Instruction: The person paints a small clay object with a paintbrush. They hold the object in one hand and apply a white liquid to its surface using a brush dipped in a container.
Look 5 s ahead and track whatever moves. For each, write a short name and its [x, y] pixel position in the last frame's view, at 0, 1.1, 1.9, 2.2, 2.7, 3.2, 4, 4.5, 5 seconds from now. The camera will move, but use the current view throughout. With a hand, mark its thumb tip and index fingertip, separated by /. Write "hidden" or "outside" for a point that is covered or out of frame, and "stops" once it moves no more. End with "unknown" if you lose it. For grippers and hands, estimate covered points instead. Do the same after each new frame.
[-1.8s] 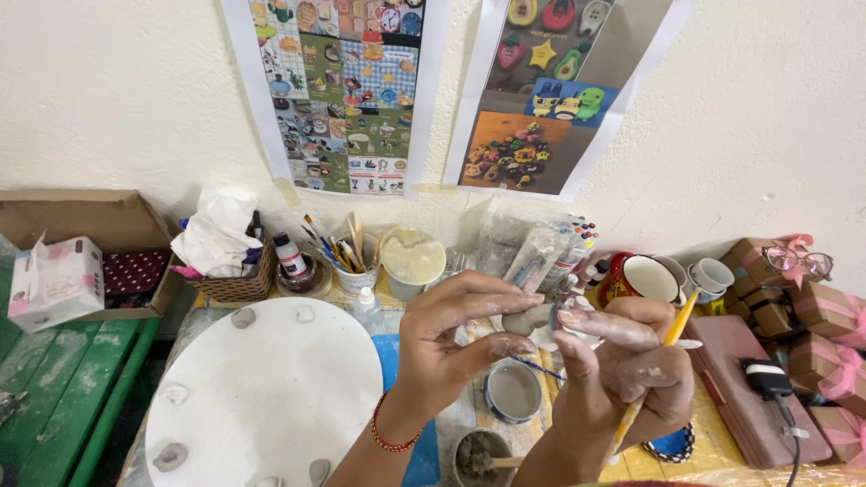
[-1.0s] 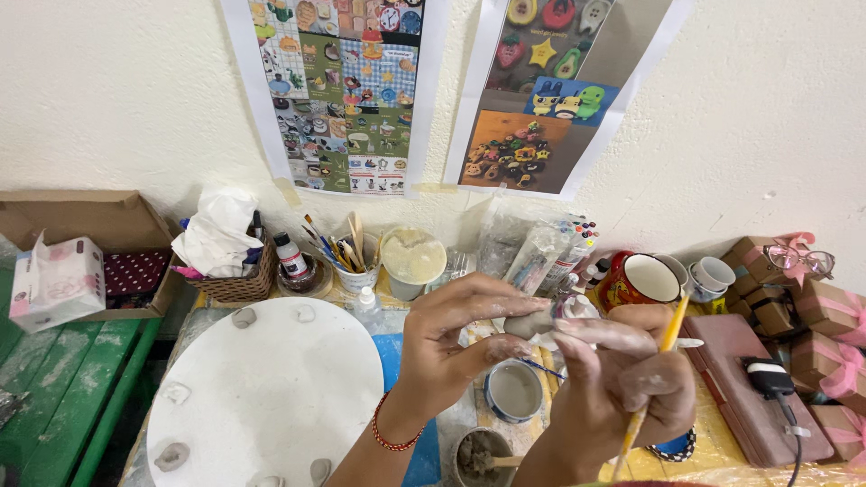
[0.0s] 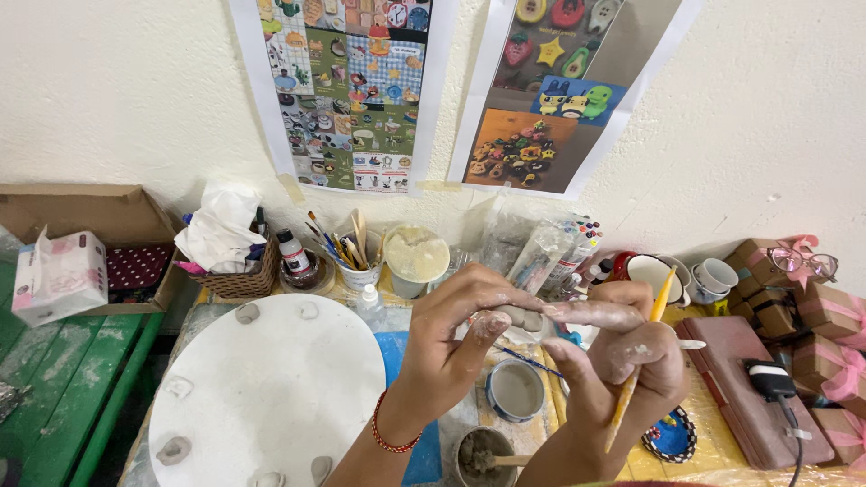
small gray clay piece: [522, 317] [534, 323] [538, 326] [537, 326] [536, 334] [533, 332] [538, 330] [532, 325] [540, 337]
thin yellow brush tool: [640, 358] [657, 377] [663, 378] [658, 366] [647, 356] [646, 368] [666, 354] [626, 370] [634, 347]
left hand: [511, 319]/[529, 304] [528, 346]/[531, 308] [532, 349]/[536, 310] [530, 349]/[525, 309] [527, 352]/[516, 321] [527, 347]/[521, 316] [526, 352]/[530, 312] [513, 329]/[548, 311] [517, 335]/[536, 285]
right hand: [548, 334]/[609, 369] [560, 341]/[620, 365] [581, 341]/[622, 369] [575, 347]/[625, 366] [545, 351]/[613, 372] [541, 350]/[608, 380] [671, 362]/[640, 339] [656, 389]/[635, 358] [551, 352]/[607, 362]

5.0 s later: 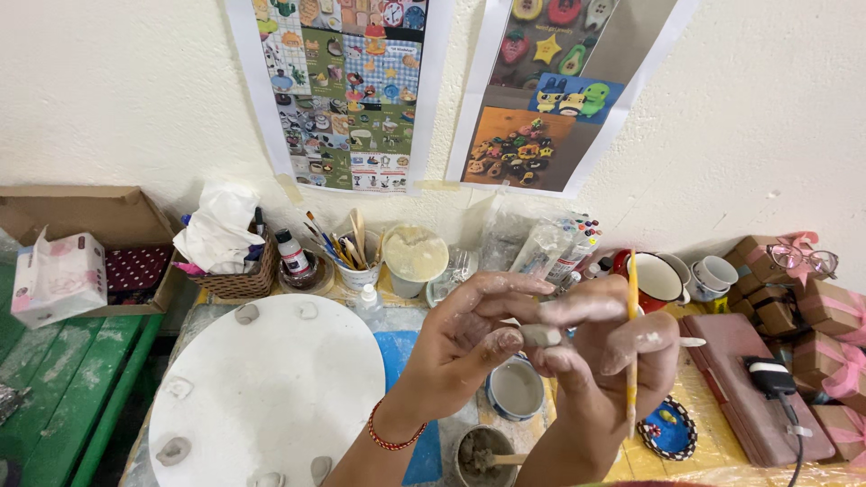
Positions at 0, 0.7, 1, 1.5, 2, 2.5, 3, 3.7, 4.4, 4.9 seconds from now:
small gray clay piece: [539, 335] [547, 348] [548, 343] [523, 322] [530, 335] [534, 344] [540, 341] [546, 350] [544, 356] [544, 359]
thin yellow brush tool: [632, 345] [625, 341] [621, 341] [664, 338] [622, 384] [628, 386] [633, 383] [644, 381] [648, 393] [646, 394]
left hand: [516, 333]/[535, 283] [523, 350]/[536, 295] [522, 342]/[529, 294] [502, 329]/[538, 275] [499, 345]/[536, 292] [527, 364]/[533, 317] [527, 366]/[537, 312] [536, 377]/[537, 320] [543, 387]/[524, 325] [545, 392]/[525, 330]
right hand: [549, 350]/[606, 360] [558, 353]/[609, 357] [545, 354]/[604, 356] [731, 389]/[635, 313] [694, 413]/[638, 381] [712, 410]/[644, 378] [704, 386]/[645, 371] [721, 379]/[647, 370] [720, 396]/[660, 376] [714, 395]/[652, 379]

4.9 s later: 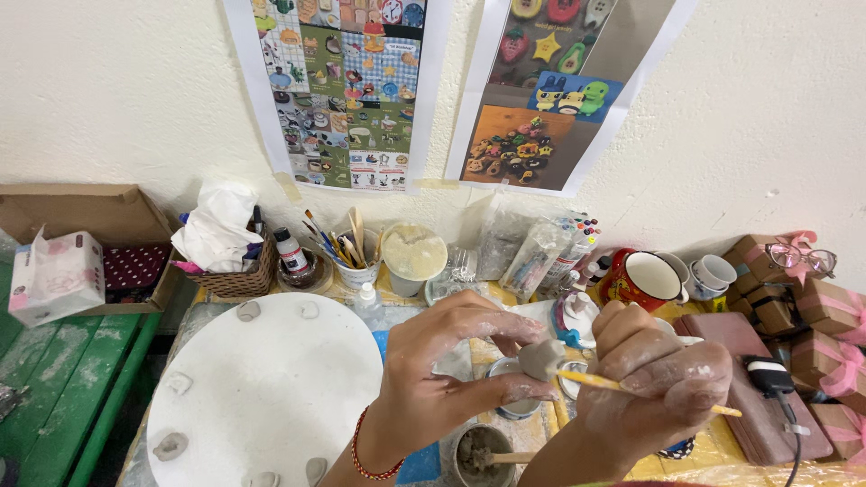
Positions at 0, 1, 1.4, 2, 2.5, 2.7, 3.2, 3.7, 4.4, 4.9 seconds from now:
small gray clay piece: [541, 358] [542, 351] [541, 351] [542, 352] [539, 350] [540, 347] [531, 325] [549, 331] [553, 335] [545, 341]
thin yellow brush tool: [645, 392] [640, 389] [640, 391] [634, 382] [633, 381] [628, 376] [657, 359] [634, 333] [639, 336] [640, 369]
left hand: [543, 392]/[523, 329] [524, 377]/[539, 324] [521, 377]/[533, 324] [527, 379]/[544, 328] [526, 376]/[543, 326] [522, 371]/[539, 319] [507, 328]/[531, 272] [527, 344]/[524, 265] [536, 351]/[524, 269] [547, 364]/[544, 308]
right hand: [714, 394]/[651, 377] [709, 390]/[646, 375] [710, 388]/[645, 376] [703, 386]/[640, 371] [709, 383]/[636, 376] [692, 379]/[628, 369] [737, 412]/[663, 362] [548, 345]/[612, 354] [564, 355]/[617, 360] [591, 378]/[617, 368]

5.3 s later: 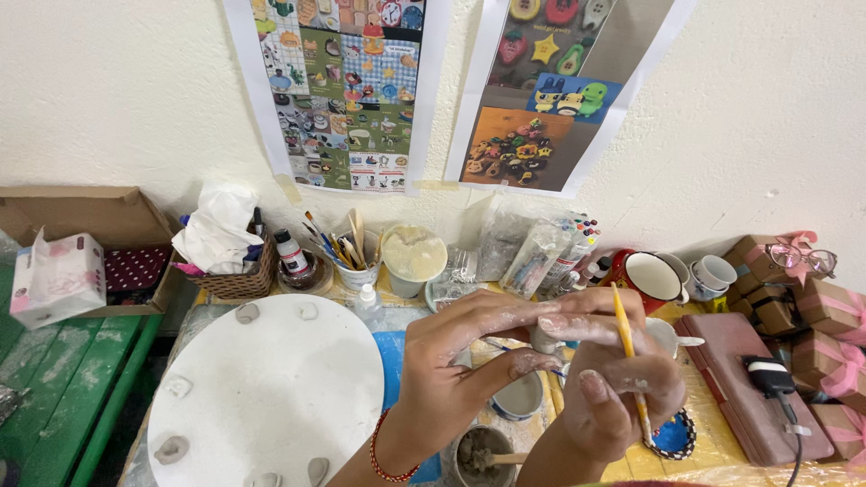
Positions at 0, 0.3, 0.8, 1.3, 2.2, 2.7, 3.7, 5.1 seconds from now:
thin yellow brush tool: [632, 364] [652, 353] [646, 337] [639, 336] [645, 353] [642, 353] [631, 341] [649, 342]
left hand: [548, 360]/[545, 310] [553, 360]/[527, 314] [546, 365]/[541, 311] [549, 371]/[537, 317] [557, 378]/[542, 320] [553, 382]/[541, 323] [536, 349]/[527, 310] [538, 358]/[527, 311]
right hand: [585, 372]/[604, 368] [599, 353]/[636, 358] [572, 359]/[623, 354] [571, 348]/[613, 356] [570, 352]/[624, 355] [575, 363]/[615, 361] [557, 345]/[603, 358] [577, 340]/[616, 360]

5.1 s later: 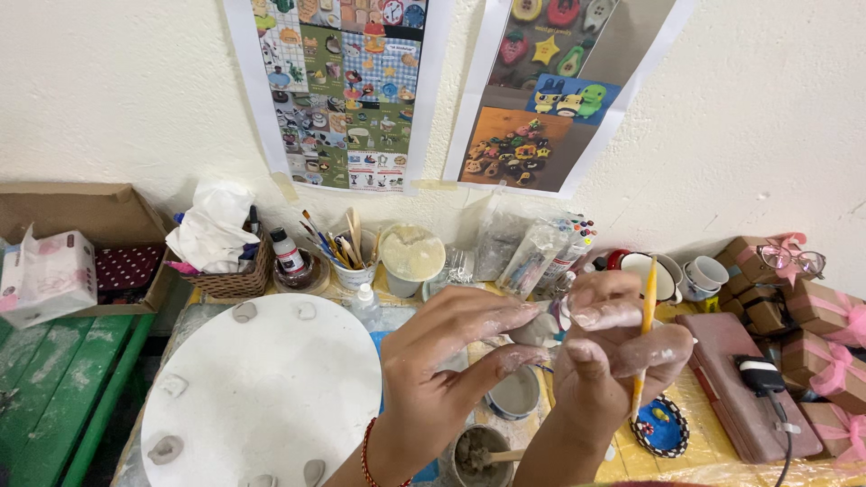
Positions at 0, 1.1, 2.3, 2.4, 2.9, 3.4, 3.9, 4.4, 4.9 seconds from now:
small gray clay piece: [533, 329] [534, 328] [529, 319] [530, 319] [514, 317] [531, 329] [539, 337] stops
thin yellow brush tool: [644, 340] [647, 350] [614, 334] [624, 334] [648, 343] [645, 339] [648, 368] [667, 378] [655, 375]
left hand: [535, 356]/[525, 309] [538, 359]/[523, 310] [523, 336]/[508, 316] [523, 339]/[507, 318] [501, 336]/[498, 270] [513, 339]/[510, 263] [533, 361]/[520, 277] stops
right hand: [573, 338]/[612, 357] [571, 330]/[619, 352] [550, 331]/[593, 348] [560, 325]/[600, 349] [699, 383]/[621, 352] [592, 343]/[625, 336] [565, 351]/[623, 362] [587, 346]/[639, 361] [565, 344]/[630, 338]

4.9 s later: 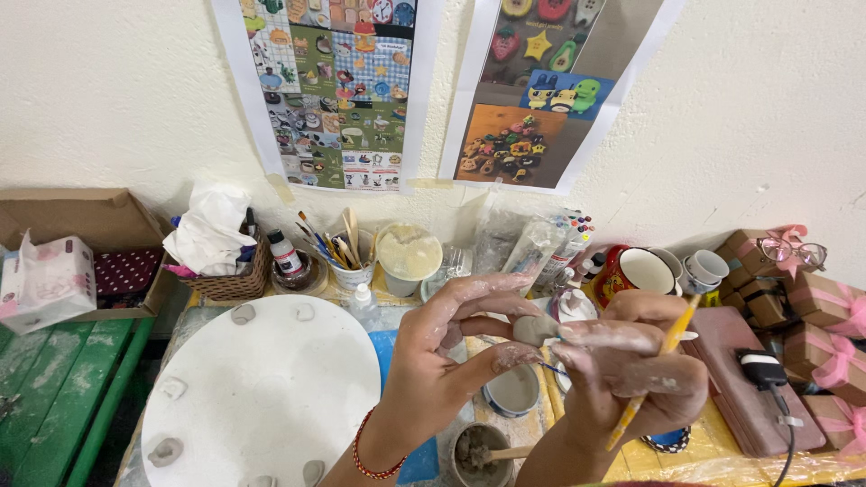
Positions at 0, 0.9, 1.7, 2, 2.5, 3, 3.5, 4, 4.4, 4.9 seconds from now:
small gray clay piece: [534, 329] [533, 325] [532, 325] [530, 327] [536, 331] [526, 312] [533, 304] [565, 319] [558, 324] [553, 331]
thin yellow brush tool: [652, 372] [649, 372] [673, 367] [640, 347] [624, 344] [603, 333] [612, 331] [633, 332] [634, 338] [632, 349]
left hand: [531, 354]/[520, 278] [525, 346]/[517, 277] [517, 340]/[522, 281] [511, 335]/[529, 270] [515, 335]/[527, 266] [505, 304]/[511, 245] [520, 326]/[527, 283] [529, 341]/[544, 310] [533, 332]/[554, 306] [528, 334]/[549, 275]
right hand: [561, 342]/[627, 335] [570, 328]/[620, 359] [596, 338]/[652, 353] [582, 340]/[617, 344] [546, 338]/[598, 355] [522, 329]/[581, 339] [538, 314]/[590, 340] [565, 322]/[613, 347] [554, 335]/[612, 356] [556, 341]/[616, 369]

